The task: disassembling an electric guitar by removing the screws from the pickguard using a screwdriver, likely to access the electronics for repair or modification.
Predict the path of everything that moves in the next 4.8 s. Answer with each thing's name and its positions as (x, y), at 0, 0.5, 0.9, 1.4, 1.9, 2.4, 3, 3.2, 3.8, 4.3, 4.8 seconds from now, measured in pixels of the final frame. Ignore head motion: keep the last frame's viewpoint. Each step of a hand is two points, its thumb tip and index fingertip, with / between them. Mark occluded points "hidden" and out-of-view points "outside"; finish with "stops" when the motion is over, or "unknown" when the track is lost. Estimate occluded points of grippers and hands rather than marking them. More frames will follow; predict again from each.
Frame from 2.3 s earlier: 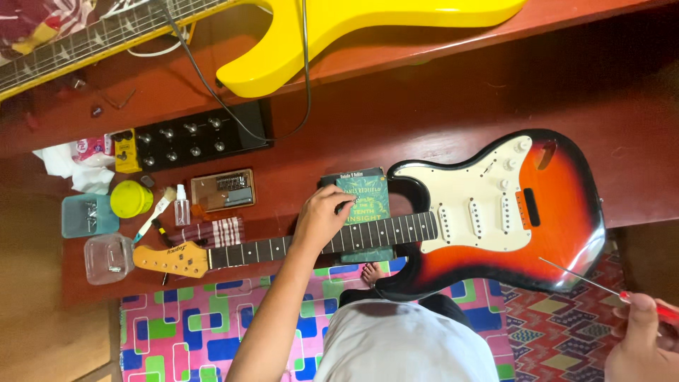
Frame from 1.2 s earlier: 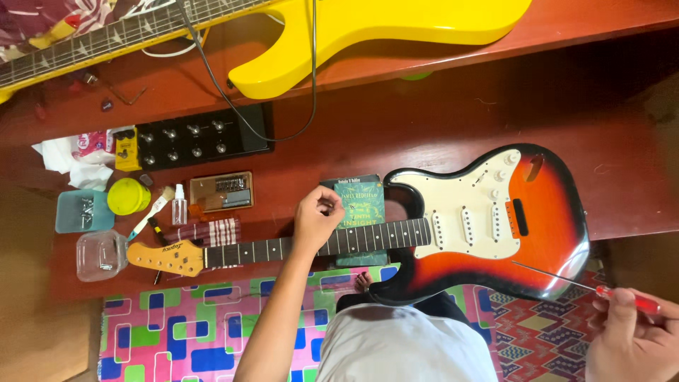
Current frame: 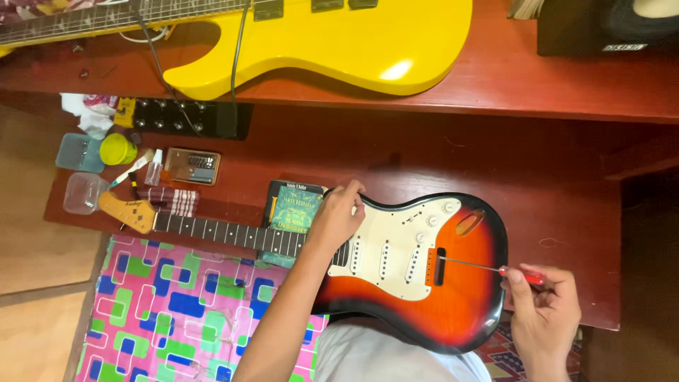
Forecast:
red-handled screwdriver: (496, 271) (437, 240) (377, 203) (379, 206) (381, 203) (378, 204) (356, 187) (362, 194) (357, 188) (364, 188) (372, 187)
left hand: (357, 208)/(363, 196) (360, 208)/(364, 200) (356, 208)/(358, 205) (353, 206)/(356, 204) (354, 206)/(356, 202) (341, 190)/(351, 186) (352, 194)/(357, 182) (353, 194)/(363, 188) (355, 197)/(360, 177) (361, 198)/(372, 188) (354, 198)/(369, 188)
right hand: (514, 272)/(527, 270) (463, 235)/(464, 232) (387, 203)/(393, 198) (390, 204)/(395, 201) (382, 196)/(400, 213) (371, 195)/(390, 222) (361, 207)/(370, 176) (366, 202)/(359, 190) (360, 194)/(361, 191) (359, 195)/(362, 190) (368, 194)/(380, 193)

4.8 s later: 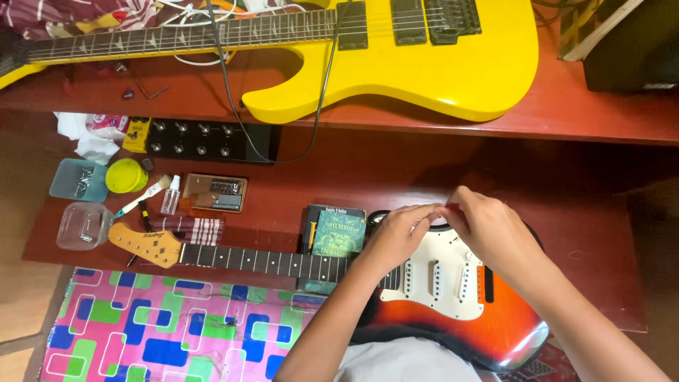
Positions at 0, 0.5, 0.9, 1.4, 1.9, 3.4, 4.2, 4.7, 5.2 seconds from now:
red-handled screwdriver: (448, 208) (440, 216) (485, 225) (539, 309) (538, 324) (488, 324) (513, 331) stops
left hand: (429, 219)/(444, 209) (336, 246)/(343, 247) (335, 242)/(338, 249) (432, 304)/(434, 304) (435, 306)/(437, 304) (431, 308)/(433, 303) (433, 312)/(435, 306) stops
right hand: (445, 215)/(456, 213) (430, 210)/(434, 215) (491, 219)/(484, 228) (569, 310)/(546, 311) (562, 319)/(540, 324) (506, 322)/(487, 324) (531, 331)/(514, 329) stops

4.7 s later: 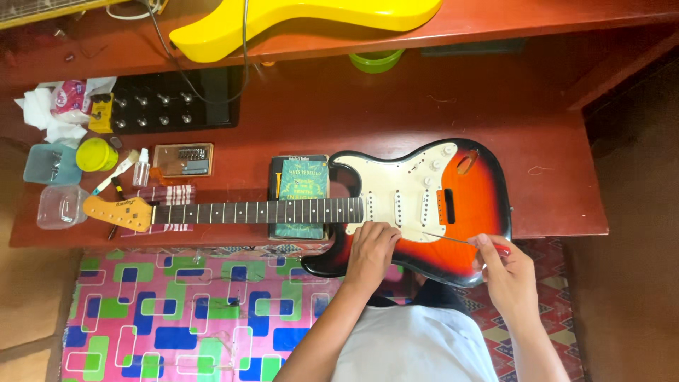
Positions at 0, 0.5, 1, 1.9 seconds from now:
red-handled screwdriver: (468, 242) (469, 241) (490, 240) (439, 239)
right hand: (480, 237)/(469, 241) (483, 236)/(469, 242) (506, 236)/(490, 239) (445, 242)/(434, 240)

